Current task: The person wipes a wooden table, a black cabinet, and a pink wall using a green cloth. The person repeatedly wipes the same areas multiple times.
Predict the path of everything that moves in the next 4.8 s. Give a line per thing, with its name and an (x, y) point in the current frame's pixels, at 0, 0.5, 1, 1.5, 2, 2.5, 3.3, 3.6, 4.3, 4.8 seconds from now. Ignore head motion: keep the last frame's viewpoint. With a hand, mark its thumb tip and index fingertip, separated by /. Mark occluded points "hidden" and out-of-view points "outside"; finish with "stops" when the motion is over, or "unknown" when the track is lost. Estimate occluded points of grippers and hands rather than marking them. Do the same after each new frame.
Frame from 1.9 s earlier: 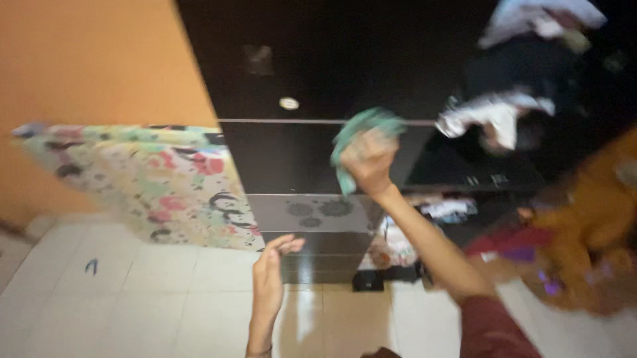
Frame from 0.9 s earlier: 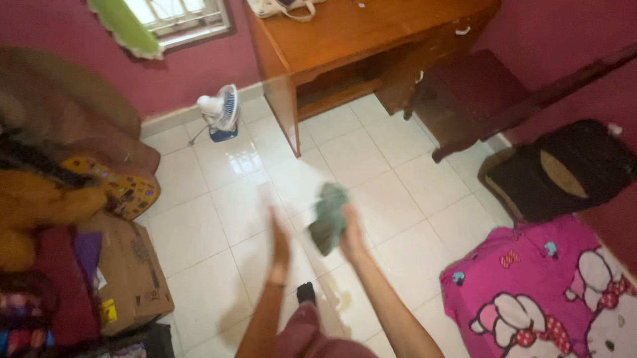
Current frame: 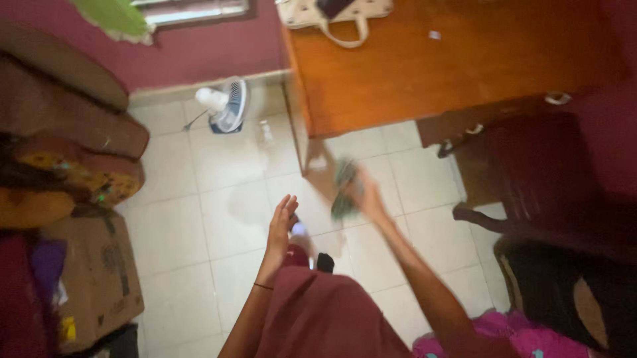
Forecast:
green cloth: (344, 188) (311, 101) (279, 31) (299, 56) (404, 84) (479, 60) (518, 33) (574, 14) (481, 26) (306, 95)
left hand: (283, 210)/(289, 198) (250, 138)/(252, 132) (273, 124)/(274, 121) (287, 122)/(286, 118) (383, 103)/(384, 99) (443, 77)/(433, 61) (454, 82)/(440, 58) (455, 80)/(440, 56) (453, 68)/(436, 44) (329, 104)/(314, 91)
right hand: (345, 186)/(351, 166) (302, 124)/(295, 107) (269, 45)/(266, 25) (290, 74)/(283, 55) (394, 104)/(389, 85) (470, 77)/(465, 62) (511, 48)/(508, 34) (542, 9)/(548, 3) (469, 24)/(470, 13) outside

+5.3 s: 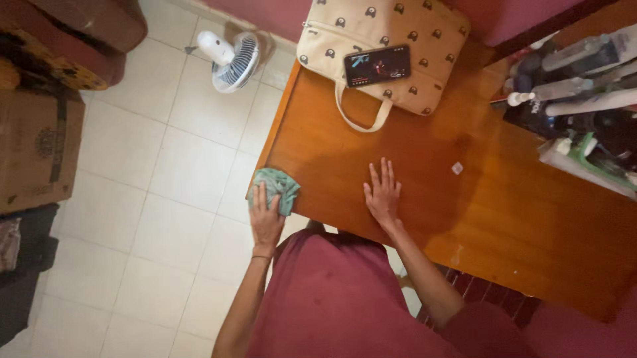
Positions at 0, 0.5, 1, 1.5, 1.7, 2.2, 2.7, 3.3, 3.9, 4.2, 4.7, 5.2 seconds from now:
green cloth: (273, 191) (295, 145) (322, 164) (520, 228) (616, 302) (515, 281) (530, 249) (487, 207) (266, 184) (351, 134) (412, 200) (565, 295)
left hand: (290, 200)/(287, 189) (299, 168)/(298, 146) (315, 184)/(330, 172) (498, 259)/(505, 241) (462, 253)/(462, 234) (448, 268)/(443, 241) (442, 267)/(437, 237) (410, 250)/(409, 245) (223, 250)/(224, 241) (258, 230)/(261, 222) (446, 353)/(465, 323) (481, 275)/(491, 244)
right hand: (363, 183)/(370, 163) (372, 181)/(376, 165) (425, 193)/(425, 183) (488, 251)/(502, 236) (590, 293)/(613, 294) (514, 289)/(520, 279) (518, 264)/(526, 247) (461, 216)/(485, 207) (268, 196)/(260, 190) (336, 146)/(349, 130) (399, 214)/(412, 197) (551, 288)/(579, 300)

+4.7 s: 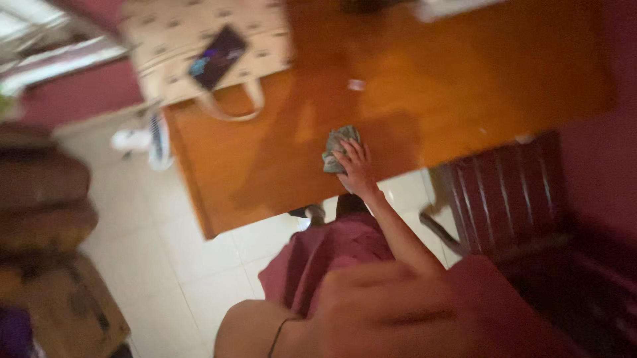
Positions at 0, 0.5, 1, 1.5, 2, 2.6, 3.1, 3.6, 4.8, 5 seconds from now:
green cloth: (342, 149) (550, 131) (516, 91) (365, 129) (297, 174) (283, 158) (483, 130) (614, 125) (240, 153) (247, 120)
left hand: (344, 273)/(347, 235) (428, 172)/(415, 138) (411, 183)/(395, 145) (408, 184)/(383, 157) (341, 225)/(342, 218) (265, 219)/(269, 212) (401, 171)/(403, 168) (434, 164)/(433, 160) (259, 154)/(237, 151) (248, 127)/(243, 117)
right hand: (343, 168)/(339, 146) (532, 134)/(564, 126) (498, 112)/(512, 94) (387, 120)/(380, 107) (310, 182)/(294, 183) (295, 169)/(286, 162) (467, 141)/(483, 131) (572, 122)/(602, 112) (323, 111)/(312, 109) (371, 108)/(365, 103)

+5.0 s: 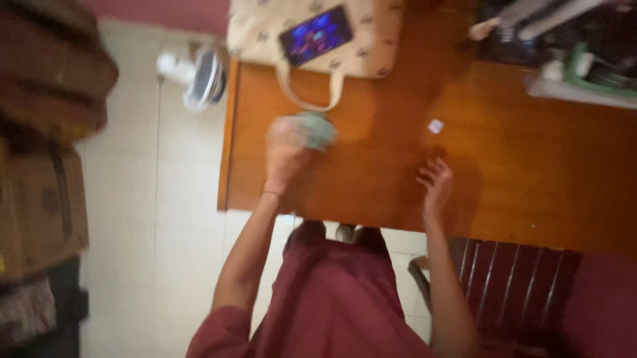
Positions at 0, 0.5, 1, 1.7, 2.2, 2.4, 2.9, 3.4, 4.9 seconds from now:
green cloth: (310, 131) (434, 131) outside (497, 123) (308, 163) (304, 89) (406, 138) (507, 220) (292, 195)
left hand: (307, 139)/(305, 127) (433, 149)/(433, 132) (575, 226)/(571, 210) (426, 236)/(427, 228) (329, 228)/(335, 221) (286, 229)/(293, 223) (334, 193)/(340, 189) (539, 243)/(539, 239) (301, 236)/(305, 228)
right hand: (446, 171)/(438, 158) (531, 236)/(539, 229) outside (494, 130)/(501, 116) (325, 180)/(311, 173) (290, 106)/(294, 88) (392, 148)/(408, 137) (500, 239)/(506, 228) (309, 207)/(290, 199)

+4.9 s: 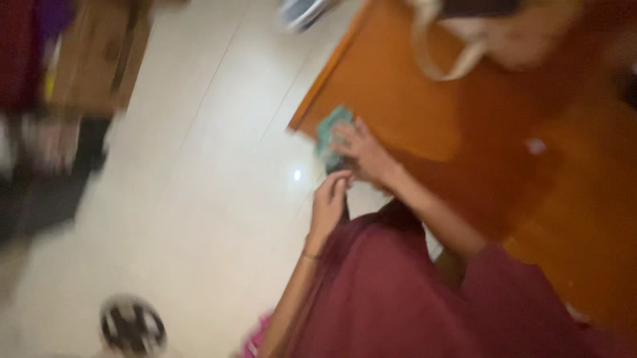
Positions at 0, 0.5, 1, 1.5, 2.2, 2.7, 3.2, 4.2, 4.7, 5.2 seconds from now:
green cloth: (336, 136) (477, 158) (546, 184) (400, 59) (482, 162) (449, 120) (439, 157) (413, 58) (530, 112) (612, 250)
left hand: (342, 179)/(348, 174) (503, 144)/(500, 142) (490, 187)/(490, 185) (381, 148)/(387, 145) (471, 192)/(485, 181) (449, 132)/(449, 108) (500, 277)/(494, 262) (424, 101)/(422, 70) (457, 88)/(444, 53) (632, 272)/outside
right hand: (347, 158)/(334, 139) (478, 180)/(481, 165) (510, 175)/(522, 162) (399, 64)/(388, 52) (521, 197)/(525, 186) (520, 211)/(507, 197) (436, 160)/(419, 145) (411, 87)/(424, 71) (490, 135)/(497, 135) (586, 257)/(603, 257)

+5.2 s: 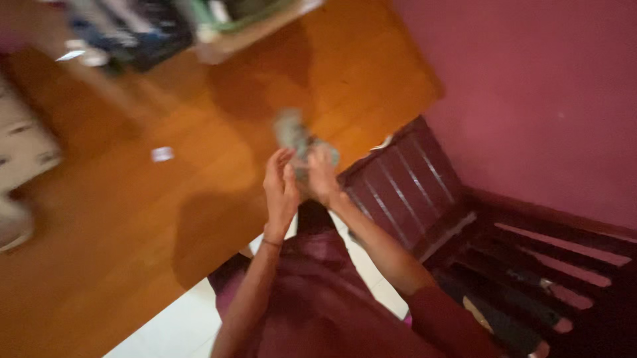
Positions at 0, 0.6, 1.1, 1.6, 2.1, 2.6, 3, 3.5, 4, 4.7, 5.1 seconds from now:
green cloth: (302, 145) (376, 102) (187, 136) (67, 308) (215, 178) (379, 95) (232, 192) (50, 239) (231, 161) (296, 106) (189, 191)
left hand: (293, 169)/(289, 153) (318, 151)/(294, 135) (150, 295)/(105, 312) (58, 272)/(23, 294) (225, 144)/(188, 147) (266, 148)/(266, 143) (196, 285)/(199, 270) (133, 323)/(143, 308) (217, 199)/(221, 192) (245, 151)/(216, 154) (201, 261)/(181, 267)
right hand: (303, 168)/(308, 154) (372, 116)/(378, 105) (180, 157)/(178, 139) (165, 200)/(159, 194) (307, 176)/(320, 147) (368, 112)/(374, 97) (251, 203)/(229, 204) (79, 263)/(55, 253) (238, 172)/(234, 157) (306, 111)/(298, 103) (214, 183)/(195, 186)

